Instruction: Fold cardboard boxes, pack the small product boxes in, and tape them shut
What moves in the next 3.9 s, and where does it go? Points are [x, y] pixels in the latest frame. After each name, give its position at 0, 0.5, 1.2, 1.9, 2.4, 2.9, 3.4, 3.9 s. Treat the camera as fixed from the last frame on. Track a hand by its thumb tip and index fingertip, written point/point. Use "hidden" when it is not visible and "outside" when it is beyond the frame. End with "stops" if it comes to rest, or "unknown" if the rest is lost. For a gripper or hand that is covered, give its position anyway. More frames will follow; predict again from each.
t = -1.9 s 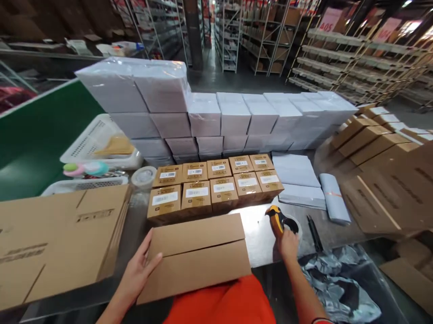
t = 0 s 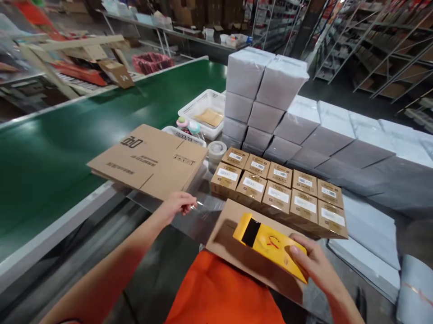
cardboard shipping box: [247, 252] [247, 251] [252, 253] [253, 254] [256, 250] [262, 251] [267, 253] [267, 253]
yellow tape dispenser: [271, 246] [260, 239] [266, 245] [261, 241] [332, 289] [327, 291] [336, 298] [352, 316]
left hand: [206, 199]/[200, 208] [214, 211]/[208, 222] [210, 224]/[214, 216] [218, 263]/[239, 206] [211, 258]/[239, 214] [251, 301]/[277, 240] [262, 293]/[287, 243] [258, 291]/[283, 249]
right hand: [286, 243]/[292, 257] [265, 231]/[276, 247] [272, 233]/[277, 248] [269, 234]/[278, 249] [351, 292]/[356, 305] [344, 295]/[345, 303] [351, 300]/[342, 302] [370, 322]/outside

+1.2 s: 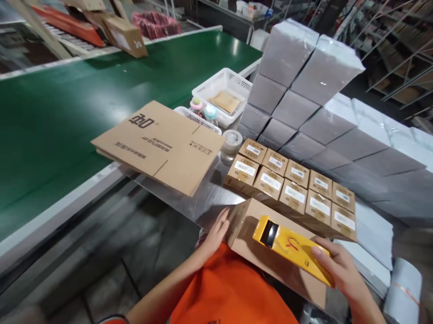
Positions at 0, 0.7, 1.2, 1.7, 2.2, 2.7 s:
cardboard shipping box: [271, 252] [277, 256] [279, 252] [287, 254] [293, 257] [292, 257]
yellow tape dispenser: [292, 249] [300, 251] [362, 300] [351, 299] [356, 305] [364, 317]
left hand: [229, 220]/[230, 210] [242, 263]/[263, 206] [234, 256]/[261, 214] [274, 300]/[299, 243] [284, 293]/[307, 247] [280, 291]/[303, 251]
right hand: [310, 243]/[309, 256] [312, 246]/[315, 260] [380, 305]/[378, 314] [367, 304]/[363, 309] [375, 310]/[360, 307] [379, 323]/outside

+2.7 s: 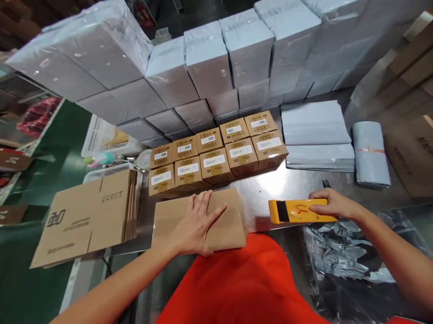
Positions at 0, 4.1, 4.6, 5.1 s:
yellow tape dispenser: [302, 212] [283, 199] stops
small brown product box: [269, 149] [270, 147] [271, 150] [277, 142]
right hand: [308, 209]/[316, 212] [270, 166]/[262, 137] [278, 164]/[266, 140] [281, 149]/[291, 128]

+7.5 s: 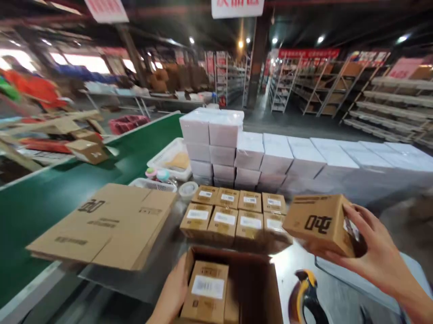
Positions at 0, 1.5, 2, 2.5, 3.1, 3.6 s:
cardboard shipping box: [230, 290] hidden hidden [224, 276] [219, 296] [215, 294]

